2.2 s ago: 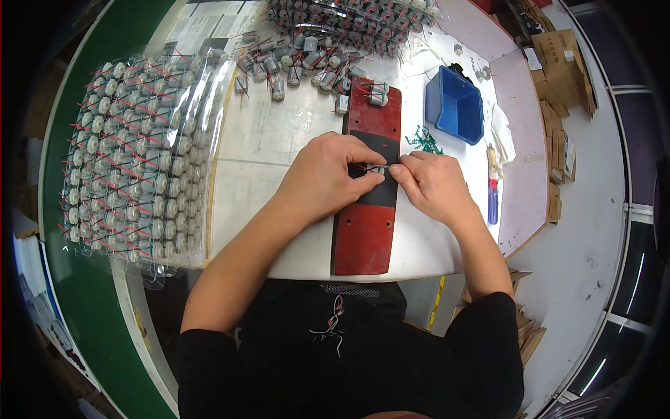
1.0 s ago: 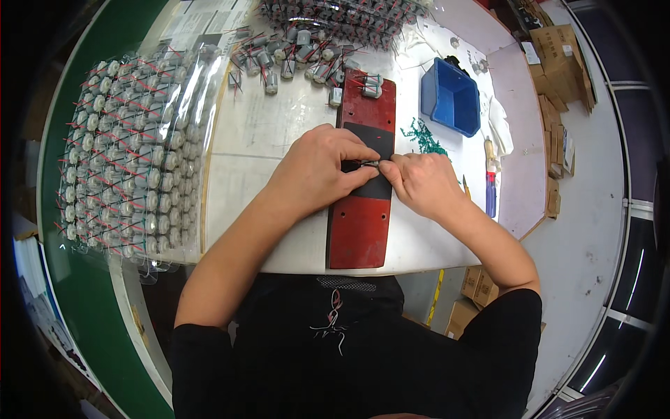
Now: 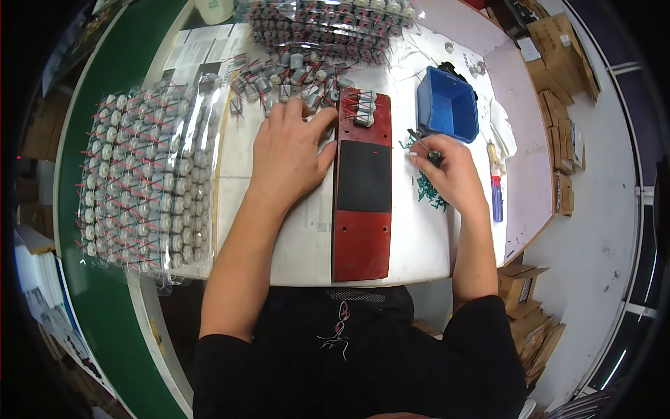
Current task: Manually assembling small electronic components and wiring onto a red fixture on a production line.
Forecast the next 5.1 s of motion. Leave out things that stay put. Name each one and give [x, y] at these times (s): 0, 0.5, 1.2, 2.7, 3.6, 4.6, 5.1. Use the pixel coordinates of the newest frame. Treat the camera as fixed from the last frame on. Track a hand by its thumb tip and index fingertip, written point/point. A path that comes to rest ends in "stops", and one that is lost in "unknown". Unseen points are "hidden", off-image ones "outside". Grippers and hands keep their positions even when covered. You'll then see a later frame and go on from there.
dark-handled screwdriver: [418, 139] [401, 136] [389, 147] [402, 147] [389, 146] hidden hidden
small wired grey motor: [330, 126] [328, 138] [365, 167] stops
left hand: [324, 142]/[329, 117] [325, 154]/[326, 132] [354, 181]/[357, 160] [355, 170]/[354, 162] [367, 178]/[362, 158] [364, 181]/[365, 161] [366, 180]/[367, 161]
right hand: [418, 155]/[420, 148] [399, 148]/[406, 144] [394, 159]/[400, 149] [378, 167]/[378, 164] [369, 170]/[374, 166] [374, 166]/[397, 180] [377, 162]/[398, 178]

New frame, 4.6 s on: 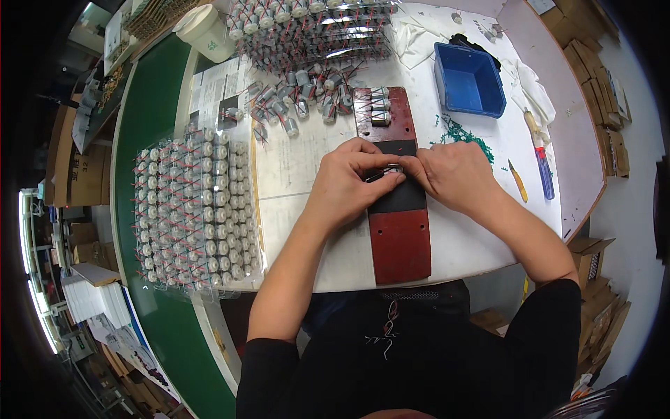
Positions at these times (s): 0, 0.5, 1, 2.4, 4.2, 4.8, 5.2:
dark-handled screwdriver: hidden hidden [405, 167] [421, 135] [412, 160] [457, 160] [454, 166]
right hand: [403, 162]/[432, 171] [404, 158]/[433, 168] [411, 167]/[437, 173] [411, 168]/[420, 161] [408, 161]/[441, 170] [416, 186]/[417, 154] [410, 185]/[409, 156]

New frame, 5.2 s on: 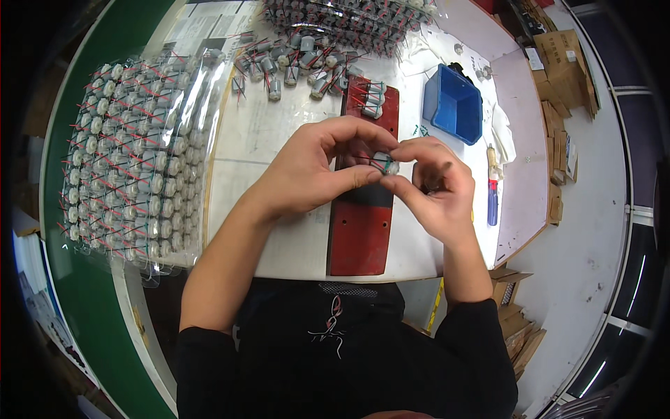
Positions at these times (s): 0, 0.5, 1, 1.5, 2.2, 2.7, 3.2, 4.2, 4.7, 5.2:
dark-handled screwdriver: [437, 176] [425, 156] [417, 143] [431, 138] [432, 159] [420, 148] [410, 147] [409, 149] [390, 171] [404, 153]
small wired grey motor: [384, 163] [373, 122] stops
small wired grey motor: [320, 88] [320, 88] [325, 99] [355, 143] [371, 171] [373, 169] [372, 171] [369, 167] [371, 171] [367, 168]
left hand: [376, 179]/[394, 145] [321, 113]/[324, 93] [326, 112]/[317, 95] [352, 151]/[355, 126] [379, 177]/[376, 166] [366, 164]/[359, 157] [368, 166]/[362, 160] [377, 179]/[374, 155] [374, 181]/[376, 164] [373, 178]/[370, 161]
right hand: [387, 182]/[397, 155] [385, 129]/[398, 115] [409, 163]/[417, 155] [416, 147]/[417, 142] [390, 166]/[390, 159] [390, 156]/[388, 151] [379, 166]/[377, 161] [377, 168]/[381, 163] [399, 176]/[409, 176] [376, 173]/[381, 168]

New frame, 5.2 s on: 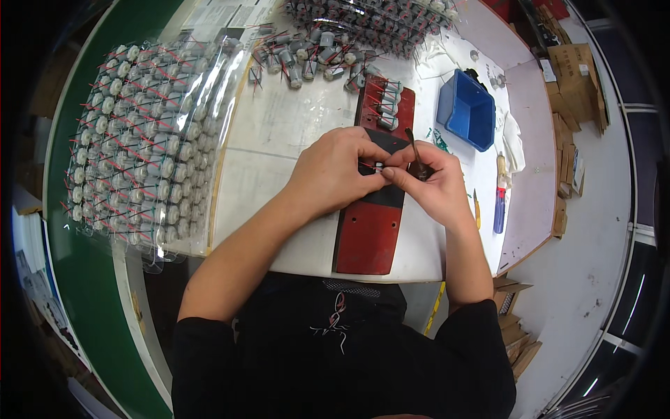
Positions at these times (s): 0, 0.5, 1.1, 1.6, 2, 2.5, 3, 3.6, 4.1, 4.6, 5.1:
dark-handled screwdriver: [416, 155] [424, 155] [439, 154] [419, 151] [410, 151] [414, 153] [396, 168] [391, 166] [390, 169] [384, 140] [423, 146]
small wired grey motor: [379, 167] [382, 168] [377, 164] [384, 172] [384, 172] [380, 169] [382, 170] [382, 170] [382, 171] [384, 129] [385, 131]
small wired grey motor: [294, 75] [294, 75] [294, 75] [294, 75] [294, 75] [294, 75] [294, 75] [294, 75] [294, 75] [304, 91] [315, 108]
left hand: [384, 178]/[382, 161] [383, 176]/[381, 163] [389, 164]/[388, 157] [376, 165]/[375, 159] [377, 169]/[373, 161] [380, 179]/[386, 158] [380, 181]/[387, 163] [380, 180]/[387, 163] [381, 179]/[384, 163] [315, 97]/[311, 71] [302, 121]/[310, 108]
right hand: [387, 173]/[392, 168] [394, 167]/[395, 163] [408, 157]/[407, 153] [391, 170]/[396, 170] [390, 169]/[395, 165] [393, 169]/[398, 167] [405, 171]/[417, 177] [393, 168]/[414, 183] [397, 174]/[413, 183] [389, 144]/[392, 131] [422, 166]/[426, 155]

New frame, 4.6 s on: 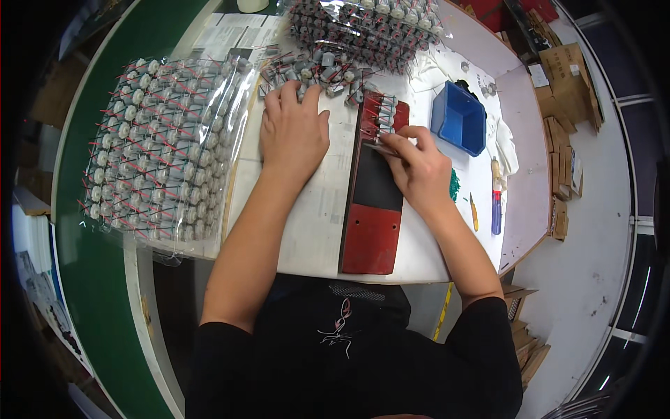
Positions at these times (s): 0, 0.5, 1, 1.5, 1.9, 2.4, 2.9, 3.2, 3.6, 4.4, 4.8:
dark-handled screwdriver: [383, 151] [421, 156] [419, 152] [443, 148] [444, 165] [436, 156] [412, 159] [411, 158] [413, 159] [418, 160] [395, 180]
small wired grey motor: [310, 108] [320, 122] [389, 189] [387, 179] [389, 179] [391, 179] [388, 181] stops
left hand: [320, 113]/[315, 89] [308, 135]/[315, 123] [377, 194]/[386, 179] [379, 187]/[384, 172] [399, 188]/[398, 176] [383, 174]/[387, 162] [379, 179]/[375, 173] [379, 179]/[375, 173] [379, 179]/[374, 174] [384, 190]/[384, 171] [383, 189]/[387, 173]
right hand: [389, 154]/[390, 142] [420, 174]/[424, 164] [422, 165]/[424, 157] [431, 156]/[431, 148] [413, 172]/[410, 166] [405, 168]/[405, 163] [392, 178]/[393, 172] [390, 179]/[392, 172] [390, 181]/[394, 176] [393, 179]/[400, 175] [399, 180]/[417, 194]

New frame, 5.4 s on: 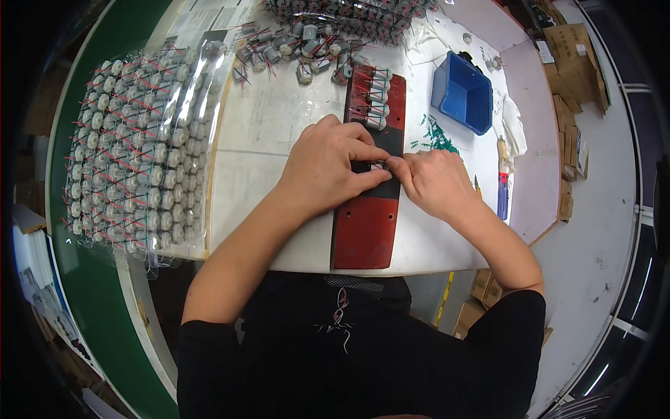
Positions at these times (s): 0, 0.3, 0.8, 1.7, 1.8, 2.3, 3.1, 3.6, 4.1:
dark-handled screwdriver: [388, 164] [387, 164] [379, 161] [404, 139] [403, 140] [402, 137] [417, 135] [432, 131] [444, 133]
small wired grey motor: [378, 167] [378, 166] [378, 164] [373, 144] stops
small wired grey motor: [304, 73] [304, 73] [304, 73] [298, 83] [297, 84] [295, 89] [347, 130] [389, 167] [382, 179]
left hand: [379, 174]/[381, 159] [378, 174]/[380, 160] [377, 172]/[378, 155] [299, 97]/[311, 78] [289, 97]/[307, 74] [281, 97]/[296, 75] [302, 97]/[297, 85] [381, 170]/[385, 150] [376, 190]/[380, 174]
right hand: [390, 160]/[409, 176] [385, 166]/[408, 182] [381, 165]/[406, 180] [409, 160]/[415, 150] [409, 160]/[415, 151] [411, 156]/[417, 149] [424, 155]/[427, 147] [437, 150]/[440, 140] [434, 139]/[435, 134]

